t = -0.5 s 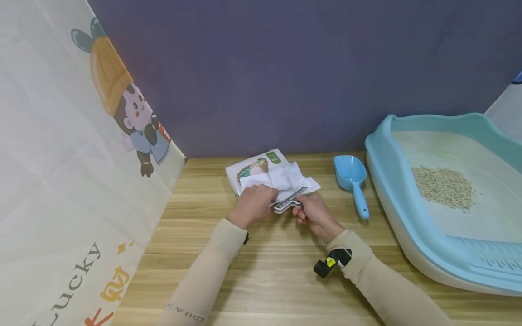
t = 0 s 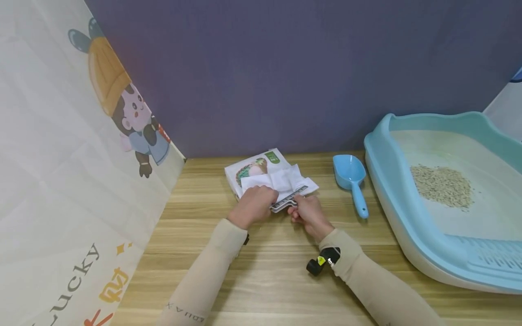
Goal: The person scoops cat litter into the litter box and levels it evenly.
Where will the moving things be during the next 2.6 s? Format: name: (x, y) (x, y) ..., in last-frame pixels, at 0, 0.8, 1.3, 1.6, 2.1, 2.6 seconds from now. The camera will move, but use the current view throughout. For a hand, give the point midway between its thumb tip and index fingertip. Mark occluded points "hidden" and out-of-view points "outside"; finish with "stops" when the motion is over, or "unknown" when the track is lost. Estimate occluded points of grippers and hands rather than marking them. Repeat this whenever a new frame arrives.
left hand: (270, 208) (278, 204) (279, 206) (279, 206) (280, 207) (285, 196)
right hand: (296, 200) (295, 198) (298, 204) (304, 200) (301, 202) (324, 171)

